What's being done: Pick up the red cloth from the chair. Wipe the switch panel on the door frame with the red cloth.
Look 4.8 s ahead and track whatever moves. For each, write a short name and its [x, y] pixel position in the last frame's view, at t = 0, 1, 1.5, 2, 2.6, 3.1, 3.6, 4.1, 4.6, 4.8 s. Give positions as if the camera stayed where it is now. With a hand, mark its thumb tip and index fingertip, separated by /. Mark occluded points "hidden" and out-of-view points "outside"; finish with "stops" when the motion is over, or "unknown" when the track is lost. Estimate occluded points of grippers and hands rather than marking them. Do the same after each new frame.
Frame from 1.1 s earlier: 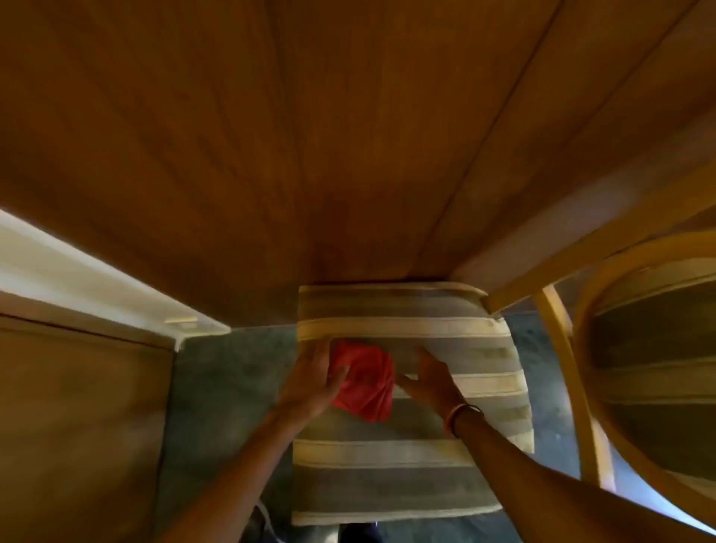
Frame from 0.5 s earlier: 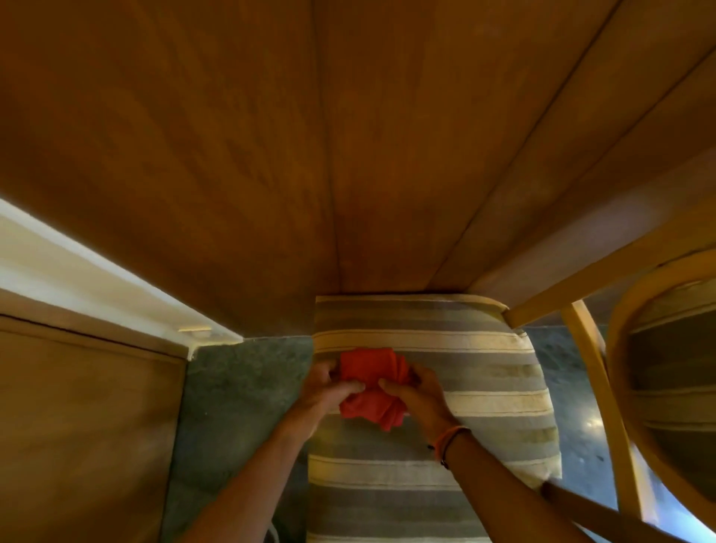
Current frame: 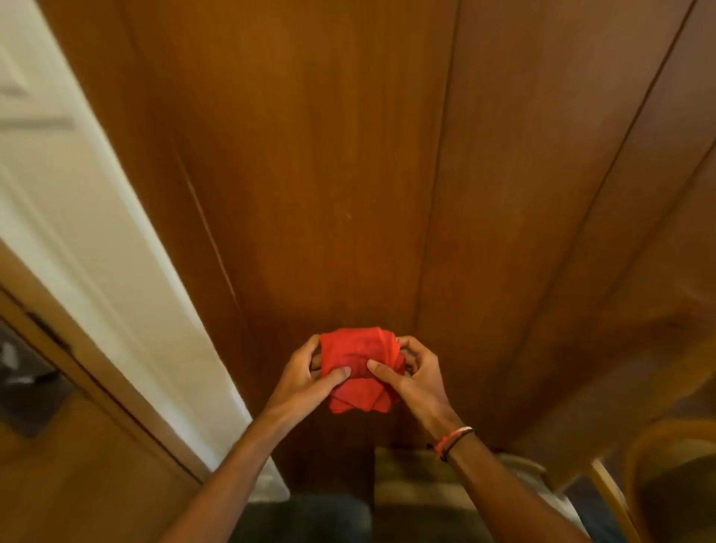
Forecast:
red cloth: [361, 368] outside outside outside outside outside outside outside outside outside
left hand: [352, 370]/[343, 341] outside [9, 8]/outside [20, 4]/outside [30, 23]/outside [38, 20]/outside [39, 21]/outside [55, 38]/outside outside [71, 44]/outside
right hand: [371, 371]/[383, 357] outside outside outside stops

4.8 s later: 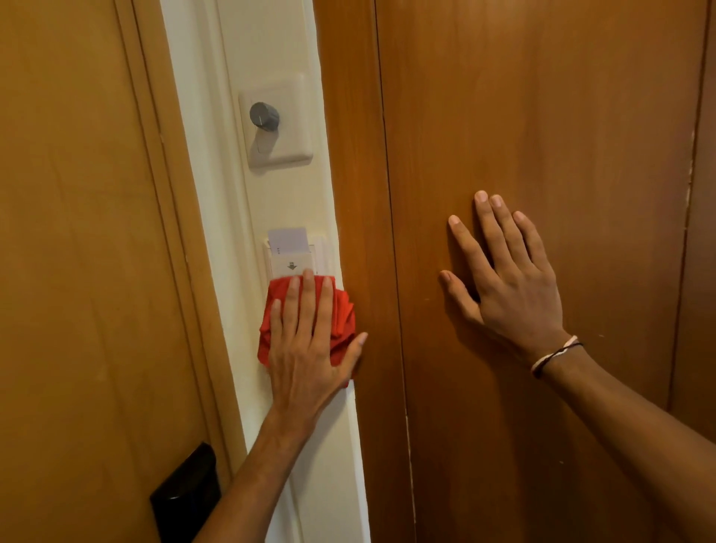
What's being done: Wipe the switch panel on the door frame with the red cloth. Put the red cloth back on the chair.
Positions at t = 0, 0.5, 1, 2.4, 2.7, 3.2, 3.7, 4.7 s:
red cloth: [307, 322] [303, 313] [305, 318] [293, 330] [291, 325] [362, 363] [520, 424] outside
left hand: [362, 333]/[319, 283] [343, 295]/[308, 254] [344, 297]/[310, 259] [325, 316]/[305, 275] [312, 307]/[282, 272] [384, 339]/[353, 293] [555, 410]/[467, 319] outside
right hand: [448, 267]/[465, 210] [449, 266]/[465, 209] [448, 267]/[465, 209] [450, 268]/[467, 210] [448, 269]/[464, 212] [408, 291]/[368, 333] [540, 381]/[520, 385] outside

